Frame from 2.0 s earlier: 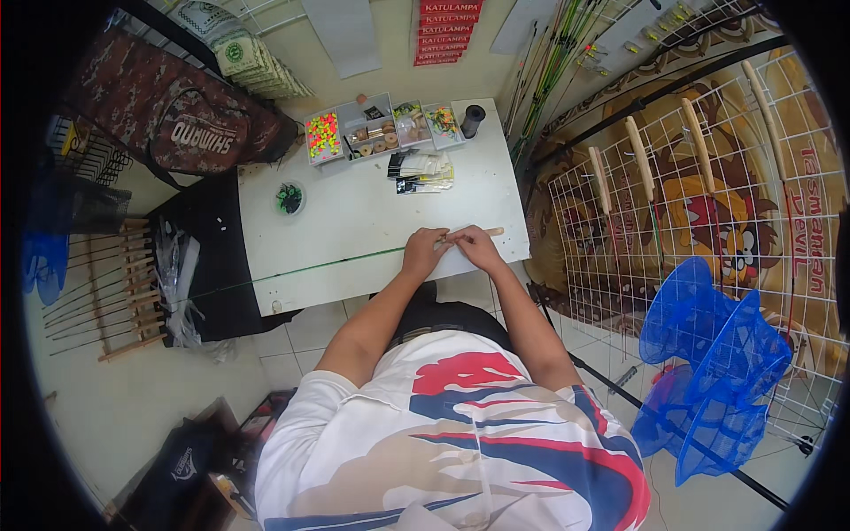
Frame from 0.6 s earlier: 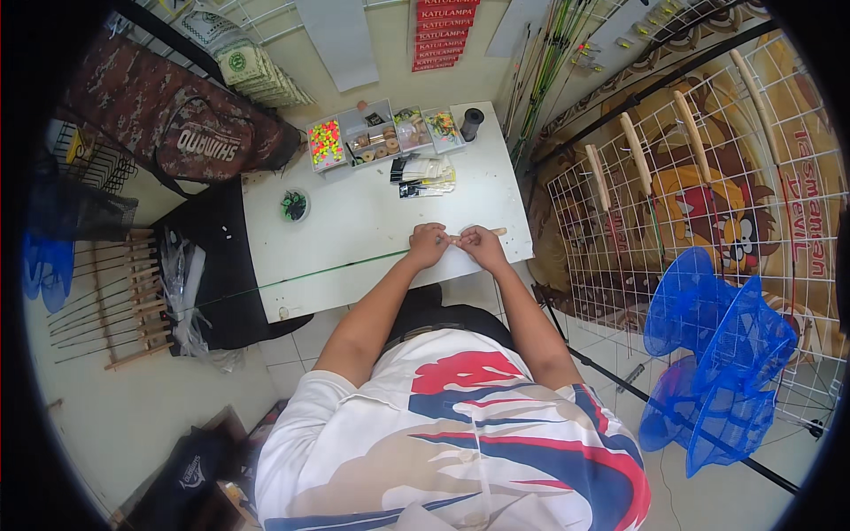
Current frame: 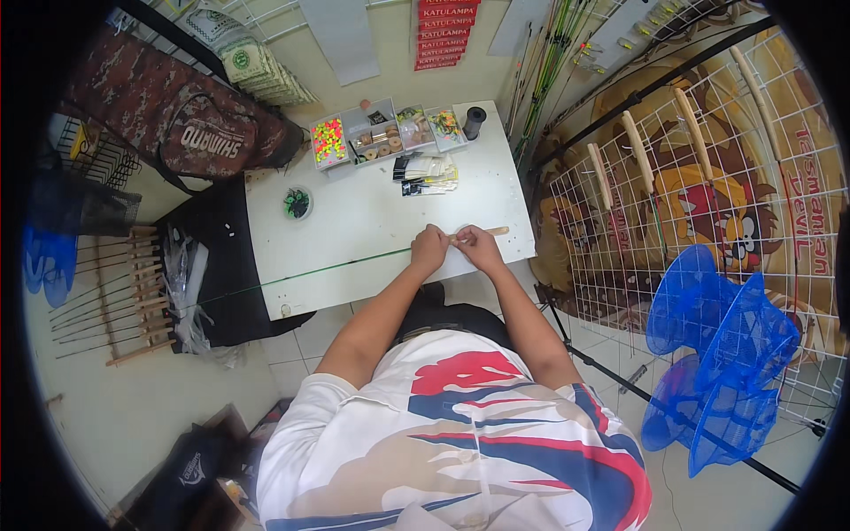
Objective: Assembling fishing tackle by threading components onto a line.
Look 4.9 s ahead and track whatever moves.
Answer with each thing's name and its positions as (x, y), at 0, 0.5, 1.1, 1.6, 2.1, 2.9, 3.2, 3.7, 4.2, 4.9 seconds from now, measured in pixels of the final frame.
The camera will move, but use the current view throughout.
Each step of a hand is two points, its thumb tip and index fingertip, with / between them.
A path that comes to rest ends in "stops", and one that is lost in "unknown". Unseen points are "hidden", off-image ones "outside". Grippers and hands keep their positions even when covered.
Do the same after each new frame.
small wooden line spool: hidden (447, 225) (454, 219) (465, 221) (474, 229) (475, 229) (469, 231) (460, 233) stops
left hand: (444, 236)/(437, 237) (440, 233)/(433, 234) (437, 237)/(432, 236) (437, 237)/(431, 236) (438, 236)/(431, 235) (435, 237)/(429, 236) (427, 239)/(421, 239) (424, 242)/(419, 242) (430, 243)/(425, 242) (434, 239)/(426, 241)
right hand: (455, 245)/(460, 237) (469, 232)/(465, 221) (458, 231)/(453, 221) (459, 230)/(463, 214) (477, 222)/(469, 219) (470, 232)/(473, 225) (466, 237)/(469, 228) (462, 242)/(462, 233) stops

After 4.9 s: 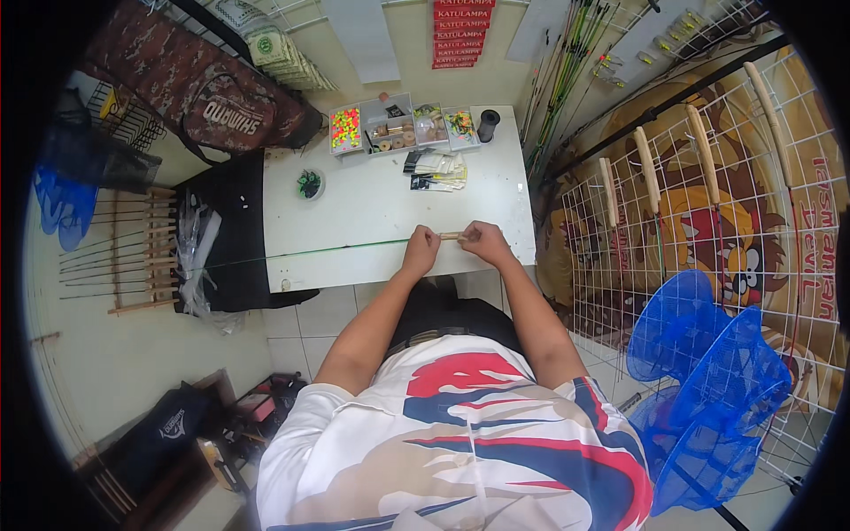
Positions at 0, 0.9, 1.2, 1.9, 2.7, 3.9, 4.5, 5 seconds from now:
left hand: (437, 236)/(429, 237) (466, 236)/(460, 234) (466, 242)/(464, 236) (442, 237)/(438, 239) (460, 237)/(456, 232) (458, 232)/(458, 234) (464, 246)/(455, 231) (460, 246)/(457, 234)
right hand: (463, 245)/(463, 233) (468, 240)/(465, 230) (469, 242)/(469, 230) (468, 243)/(468, 228) (469, 243)/(469, 232) (465, 237)/(465, 234) (469, 235)/(471, 237) (478, 232)/(476, 232)

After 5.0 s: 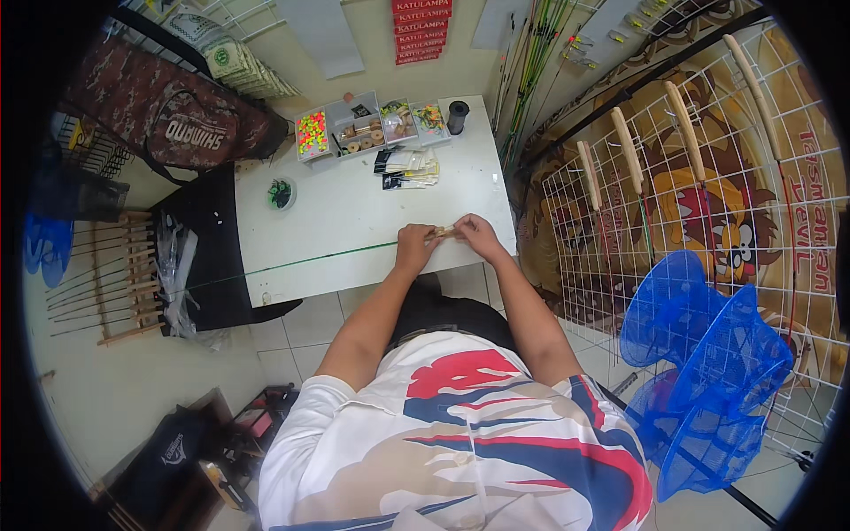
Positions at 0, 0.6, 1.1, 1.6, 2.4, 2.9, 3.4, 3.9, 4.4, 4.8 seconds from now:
small wooden line spool: (436, 232) (439, 234) (447, 236) (446, 232) (446, 227) (450, 222) stops
left hand: (439, 242)/(435, 230) (440, 241)/(437, 232) (448, 244)/(446, 234) (447, 236)/(446, 228) (447, 233)/(444, 223) (451, 235)/(448, 217) stops
right hand: (456, 225)/(454, 226) (489, 228)/(493, 228) (495, 230)/(496, 230) (498, 225)/(498, 224) (498, 218)/(496, 218) (496, 212)/(493, 213) (502, 215)/(501, 218) (476, 221)/(473, 220) stops

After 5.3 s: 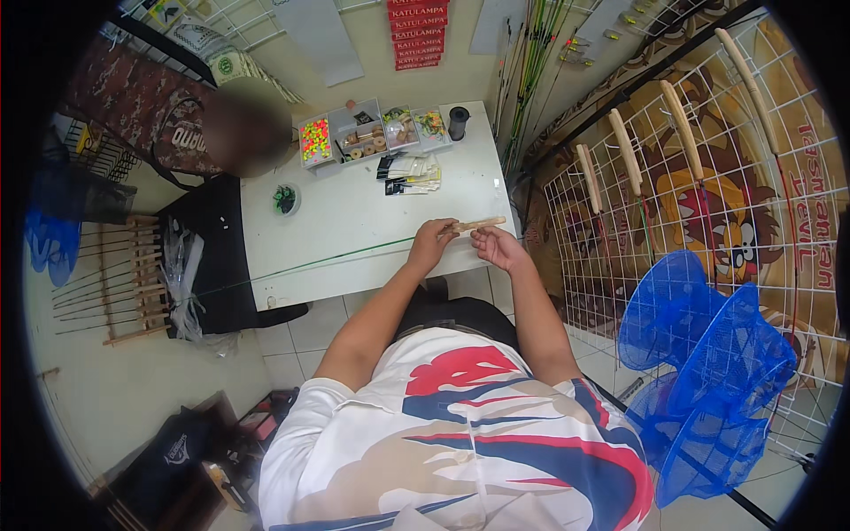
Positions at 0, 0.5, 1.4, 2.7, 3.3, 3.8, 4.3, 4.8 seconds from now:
small wooden line spool: (458, 227) (452, 225) (461, 233) (467, 230) (465, 239) (464, 244) stops
left hand: (455, 236)/(454, 223) (452, 235)/(449, 221) (410, 249)/(407, 244) (404, 255)/(401, 245) (447, 252)/(447, 244) stops
right hand: (483, 226)/(478, 230) (498, 218)/(501, 215) (476, 238)/(475, 232) (483, 240)/(480, 221) (476, 247)/(469, 234) (464, 254)/(462, 243) stops

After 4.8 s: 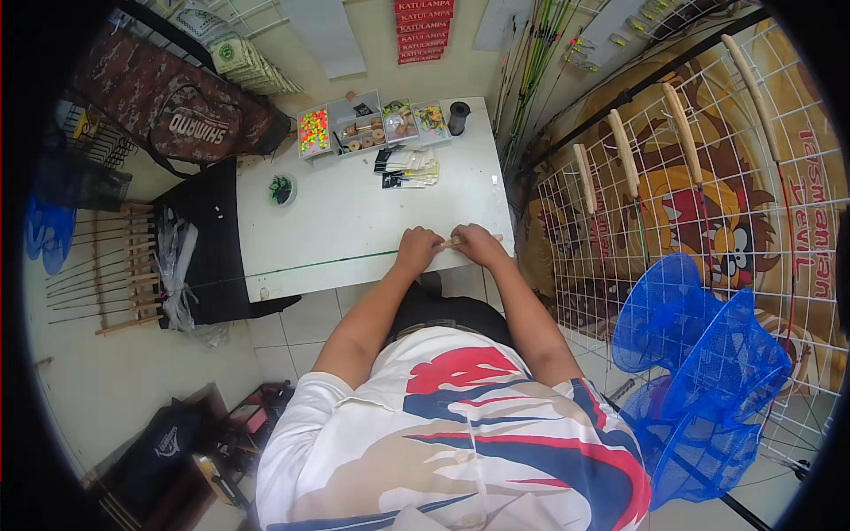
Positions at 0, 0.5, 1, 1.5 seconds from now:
left hand: (441, 249)/(442, 244) (441, 248)/(442, 244) (432, 251)/(430, 237) (395, 252)/(390, 245)
right hand: (457, 248)/(455, 237) (456, 246)/(454, 232) (466, 246)/(458, 223) (476, 238)/(468, 219)

